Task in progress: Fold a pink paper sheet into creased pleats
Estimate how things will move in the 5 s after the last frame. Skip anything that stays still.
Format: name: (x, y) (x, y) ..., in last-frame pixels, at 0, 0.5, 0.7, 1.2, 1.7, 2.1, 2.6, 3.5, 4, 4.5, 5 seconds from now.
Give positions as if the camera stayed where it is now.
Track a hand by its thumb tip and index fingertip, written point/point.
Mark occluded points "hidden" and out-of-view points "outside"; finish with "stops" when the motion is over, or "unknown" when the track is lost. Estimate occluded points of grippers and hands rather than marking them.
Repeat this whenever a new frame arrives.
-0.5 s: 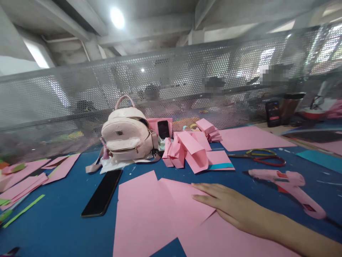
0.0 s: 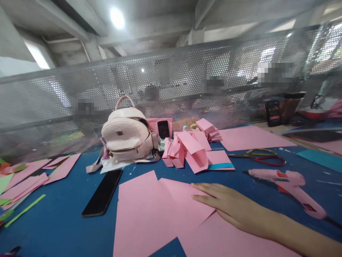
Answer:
pink paper sheet: (206, 221) (206, 223) (206, 225) (208, 226) (203, 215) (199, 211) (200, 215) (199, 217) (201, 221) (205, 213) (208, 213)
right hand: (217, 207)/(193, 198) (222, 205)/(195, 200) (225, 203)/(194, 201) (212, 226)/(195, 205) (208, 195)/(198, 190) (211, 206)/(193, 195) (216, 208)/(194, 199) (215, 211)/(192, 199) (216, 211)/(192, 199) (211, 244)/(188, 225) (212, 233)/(187, 226)

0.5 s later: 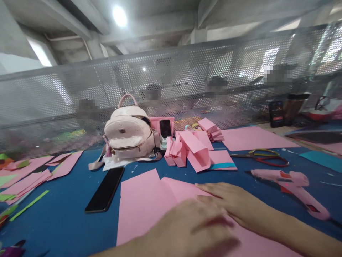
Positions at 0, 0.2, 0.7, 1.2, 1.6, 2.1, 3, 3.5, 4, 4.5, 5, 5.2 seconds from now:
pink paper sheet: (208, 221) (208, 224) (211, 224) (206, 214) (202, 210) (203, 214) (202, 216) (203, 220) (207, 211) (211, 212) (222, 227) (222, 228)
left hand: (203, 233)/(222, 216) (172, 195)/(188, 179) (170, 199)/(190, 183) (186, 219)/(188, 186) (176, 204)/(187, 189) (175, 202)/(185, 188) (169, 210)/(184, 189) (167, 207)/(182, 187) (171, 211)/(183, 187) (169, 211)/(183, 186) (171, 208)/(183, 187) (171, 208)/(183, 187)
right hand: (225, 204)/(198, 199) (228, 203)/(197, 200) (216, 225)/(198, 204) (211, 194)/(200, 189) (214, 205)/(196, 194) (219, 207)/(197, 198) (217, 211)/(195, 198) (219, 210)/(195, 198) (214, 243)/(191, 223) (215, 231)/(190, 224) (216, 233)/(188, 229) (209, 235)/(183, 227)

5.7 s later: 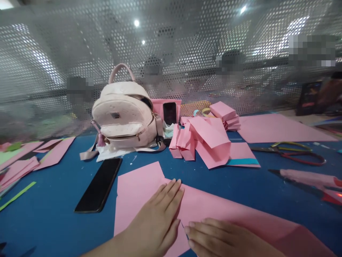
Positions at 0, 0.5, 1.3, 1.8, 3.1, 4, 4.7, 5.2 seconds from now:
pink paper sheet: (232, 226) (244, 235) (218, 240) (209, 240) (199, 226) (211, 230) (208, 223) (208, 232)
left hand: (172, 217)/(186, 190) (169, 206)/(186, 184) (163, 203)/(159, 216) (162, 200)/(182, 188) (138, 171)/(135, 156) (188, 238)/(197, 206) (180, 228)/(190, 201) (180, 230)/(193, 204)

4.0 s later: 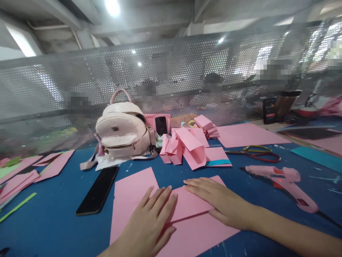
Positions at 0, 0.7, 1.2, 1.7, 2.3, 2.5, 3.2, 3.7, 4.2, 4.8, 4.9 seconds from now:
pink paper sheet: (190, 216) (188, 211) (188, 217) (185, 216) (188, 201) (186, 201) (184, 201) stops
left hand: (172, 223)/(178, 196) (166, 218)/(174, 193) (166, 218)/(176, 195) (150, 206)/(173, 190) (165, 203)/(178, 186) (171, 207)/(178, 190) (159, 199)/(172, 185) (161, 198)/(171, 191) (163, 201)/(173, 190) (173, 230)/(177, 189) (172, 228)/(176, 190)
right hand: (213, 208)/(184, 188) (213, 209)/(184, 188) (211, 209)/(183, 187) (214, 198)/(184, 181) (202, 205)/(188, 179) (200, 200)/(189, 179) (203, 194)/(188, 180) stops

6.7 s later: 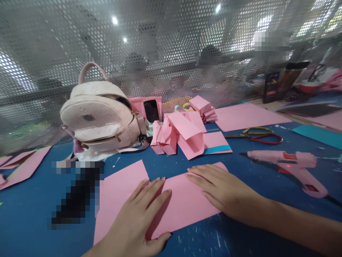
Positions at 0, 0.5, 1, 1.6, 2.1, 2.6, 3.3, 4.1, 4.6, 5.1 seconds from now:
left hand: (166, 227)/(171, 191) (165, 227)/(171, 192) (165, 227)/(172, 194) (165, 228)/(172, 195) (166, 228)/(172, 195) (165, 225)/(173, 194) (166, 226)/(173, 195) (166, 228)/(176, 200) stops
right hand: (204, 186)/(187, 177) (205, 187)/(187, 177) (205, 187)/(187, 177) (203, 187)/(187, 177) (202, 189)/(186, 177) (201, 190)/(185, 177) (198, 215)/(187, 211) (200, 224)/(188, 229) (202, 226)/(188, 230) (200, 228)/(186, 226)

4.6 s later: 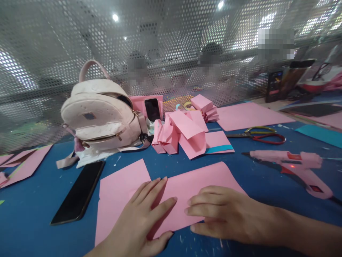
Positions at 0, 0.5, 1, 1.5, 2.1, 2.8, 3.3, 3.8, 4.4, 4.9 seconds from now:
left hand: (167, 228)/(176, 200) (168, 229)/(177, 200) (158, 218)/(177, 221) (153, 212)/(169, 200) (152, 210)/(169, 201) (154, 215)/(169, 202) (154, 216)/(169, 203) (154, 216)/(169, 203) (154, 215)/(169, 203) (152, 215)/(173, 205)
right hand: (204, 227)/(190, 230) (202, 228)/(188, 226) (203, 228)/(186, 227) (202, 224)/(189, 227) (204, 224)/(186, 226) (204, 224)/(184, 225) (204, 225)/(184, 224) (204, 224)/(185, 224) (204, 223)/(183, 224) (197, 226)/(180, 216)

